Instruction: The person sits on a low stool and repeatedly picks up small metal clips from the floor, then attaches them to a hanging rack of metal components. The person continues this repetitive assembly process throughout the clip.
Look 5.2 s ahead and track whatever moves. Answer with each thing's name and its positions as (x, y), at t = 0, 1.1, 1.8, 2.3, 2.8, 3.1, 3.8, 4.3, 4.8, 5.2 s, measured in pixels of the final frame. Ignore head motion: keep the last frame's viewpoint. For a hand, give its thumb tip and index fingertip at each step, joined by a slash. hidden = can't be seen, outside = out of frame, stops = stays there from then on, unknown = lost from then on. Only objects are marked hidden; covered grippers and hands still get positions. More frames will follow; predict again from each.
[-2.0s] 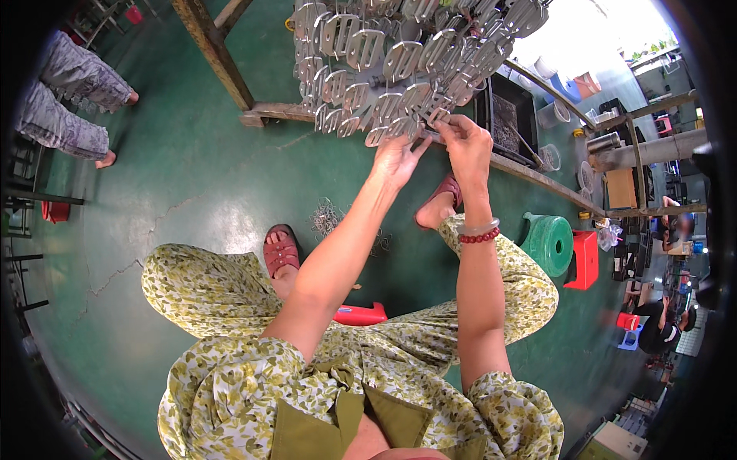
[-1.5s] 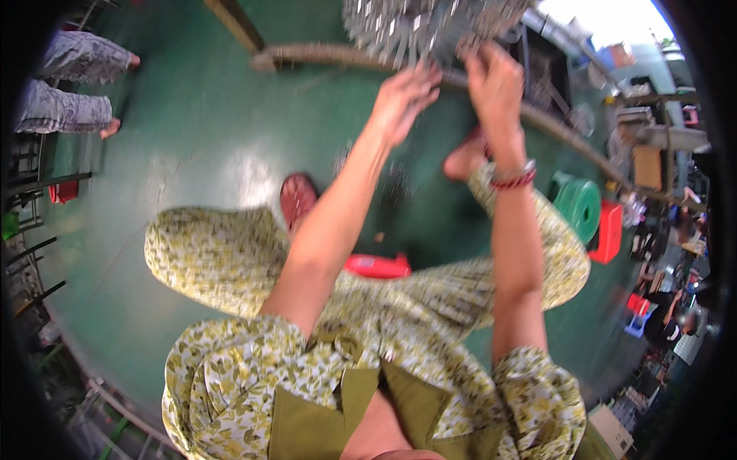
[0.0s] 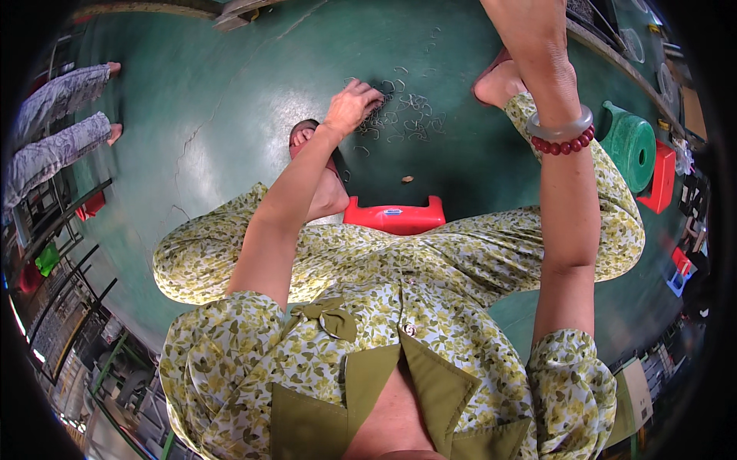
small wire clip: hidden outside (489, 4) hidden hidden hidden hidden hidden hidden hidden
left hand: (378, 104)/(379, 99) outside (482, 10)/(489, 12) outside outside outside outside outside outside outside

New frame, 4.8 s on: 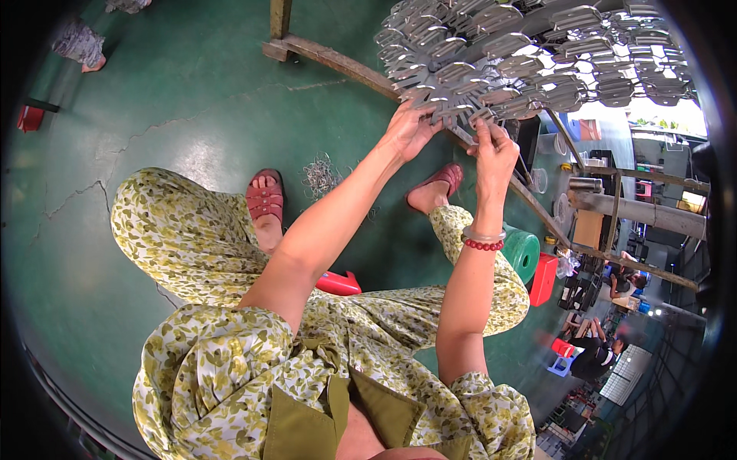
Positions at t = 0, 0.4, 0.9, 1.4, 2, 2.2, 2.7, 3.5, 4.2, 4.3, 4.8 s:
hanging rack of metal buckles: (507, 58) (499, 67) hidden hidden hidden hidden hidden (485, 48) stops
slotted metal buckle: (483, 116) (483, 118) hidden hidden hidden hidden hidden (484, 153) (477, 147) (478, 144) (467, 135)
small wire clip: hidden hidden hidden hidden hidden hidden hidden (468, 154) (464, 150) (465, 150) (457, 142)
left hand: (433, 104)/(439, 91) (435, 102)/(441, 84) (326, 180)/(332, 167) (336, 189)/(326, 179) (342, 187)/(351, 179) (352, 194)/(356, 190) (329, 210)/(327, 205) (463, 149)/(465, 149) (458, 150)/(457, 153) (460, 148)/(459, 151) (453, 147)/(452, 148)
right hand: (479, 121)/(476, 124) (479, 123)/(481, 126) (480, 119)/(481, 126) (481, 115)/(484, 115) (485, 124)/(489, 123) (485, 122)/(488, 121) (486, 122)/(489, 123) (480, 158)/(480, 158) (476, 155)/(480, 150) (475, 153)/(479, 148) (465, 143)/(470, 149)

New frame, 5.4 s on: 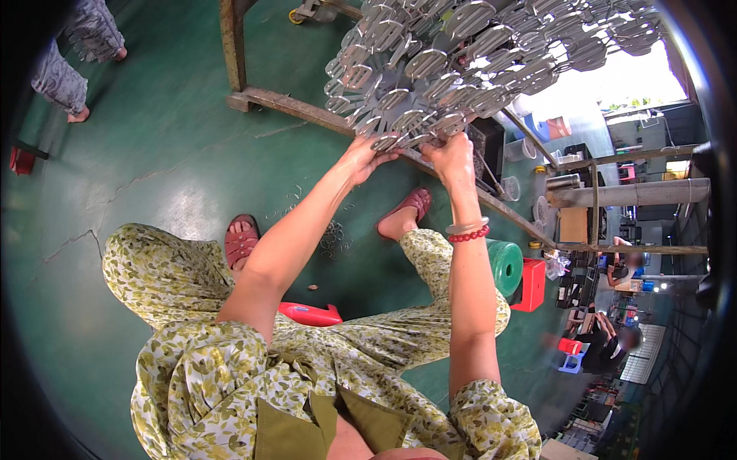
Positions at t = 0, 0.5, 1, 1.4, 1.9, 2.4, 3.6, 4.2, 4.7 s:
hanging rack of metal buckles: (455, 69) (458, 61) (466, 68) (461, 85) (463, 52) (472, 38) (449, 44) stops
slotted metal buckle: hidden hidden hidden hidden hidden hidden hidden (418, 144) (408, 185)
left hand: (391, 132)/(396, 134) (393, 136)/(400, 139) (396, 145)/(403, 148) (398, 150)/(405, 153) (393, 147)/(399, 143) (395, 142)/(400, 131) (411, 156)/(408, 145) (401, 141)/(395, 127) (407, 178)/(399, 178)
right hand: (424, 147)/(430, 139) (427, 148)/(433, 143) (427, 155)/(436, 144) (426, 157)/(435, 148) (431, 168)/(439, 159) (387, 136)/(408, 122) (402, 167)/(396, 152) (430, 136)/(444, 138) (400, 193)/(390, 182)

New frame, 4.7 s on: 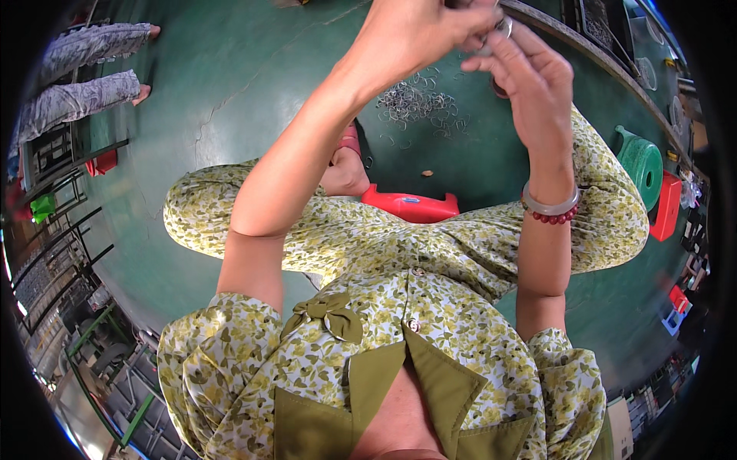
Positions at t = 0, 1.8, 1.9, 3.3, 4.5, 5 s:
slotted metal buckle: (503, 26) (531, 100) (532, 99) (492, 101) (468, 43) (449, 17)
small wire clip: hidden hidden hidden hidden (475, 13) outside
left hand: (497, 13)/(485, 17) (362, 98)/(354, 103) (360, 100)/(352, 103) (349, 106)/(346, 100) (471, 23)/(471, 21) (454, 0)/outside
right hand: (493, 39)/(475, 25) (533, 97)/(536, 93) (533, 96)/(536, 92) (500, 102)/(495, 88) (520, 21)/(531, 0) outside

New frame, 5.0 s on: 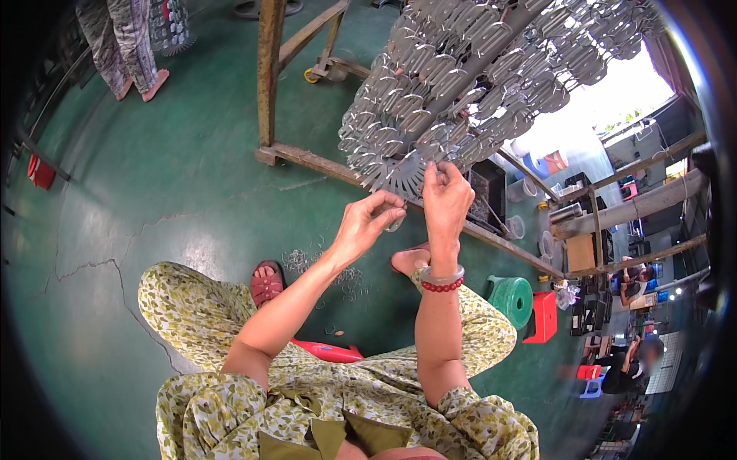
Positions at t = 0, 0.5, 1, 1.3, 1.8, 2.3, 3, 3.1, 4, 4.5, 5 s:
slotted metal buckle: (395, 221) (428, 219) (424, 205) (426, 184) (440, 182) hidden hidden hidden hidden hidden hidden
linked pair of metal buckles: hidden hidden hidden hidden hidden hidden (409, 222) (396, 234) (438, 254) (441, 263) (428, 259)
small wire clip: (405, 205) (439, 198) (433, 196) hidden hidden hidden hidden hidden hidden hidden hidden
left hand: (401, 212)/(401, 207) (433, 205)/(429, 198) (426, 205)/(428, 189) (394, 221)/(397, 204) (388, 236)/(391, 231) (451, 190)/(450, 177) (441, 186)/(436, 182) (441, 194)/(436, 190) (324, 307)/(321, 303) (327, 302)/(324, 296) (277, 263)/(278, 258)
right hand: (430, 166)/(434, 171) (448, 199)/(454, 206) (424, 212)/(430, 206) (423, 193)/(428, 194) (439, 191)/(445, 192) (429, 212)/(433, 214) (460, 168)/(468, 165) (460, 185)/(466, 178) (443, 257)/(447, 255) (445, 268)/(450, 264) (441, 263)/(445, 259)

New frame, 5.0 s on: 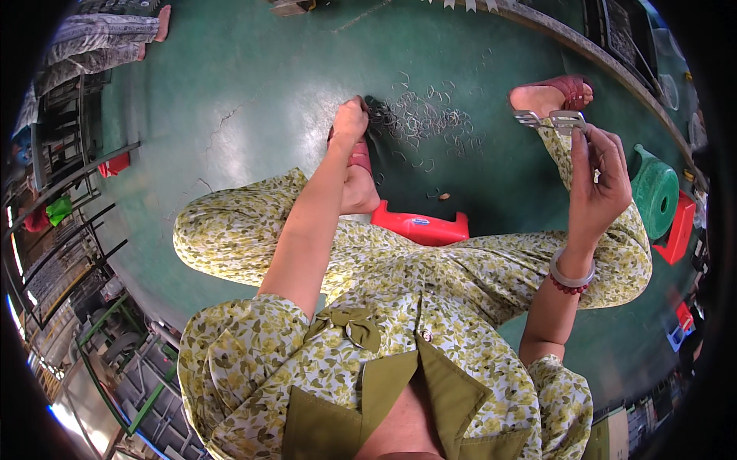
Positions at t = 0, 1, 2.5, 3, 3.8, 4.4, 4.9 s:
linked pair of metal buckles: (553, 120) (539, 112) (544, 104) (532, 98) (530, 106) (522, 94) (526, 93)
left hand: (362, 112)/(362, 106) (350, 100)/(349, 95) (338, 104)/(334, 102) (360, 132)/(355, 129) (393, 148)/(392, 144) (363, 106)/(365, 101) (331, 107)/(333, 104)
right hand: (575, 132)/(583, 127) (565, 122)/(572, 111) (563, 115)/(569, 108) (548, 107)/(557, 104) (545, 111)/(555, 110) (541, 101)/(547, 98) (545, 99)/(551, 94)

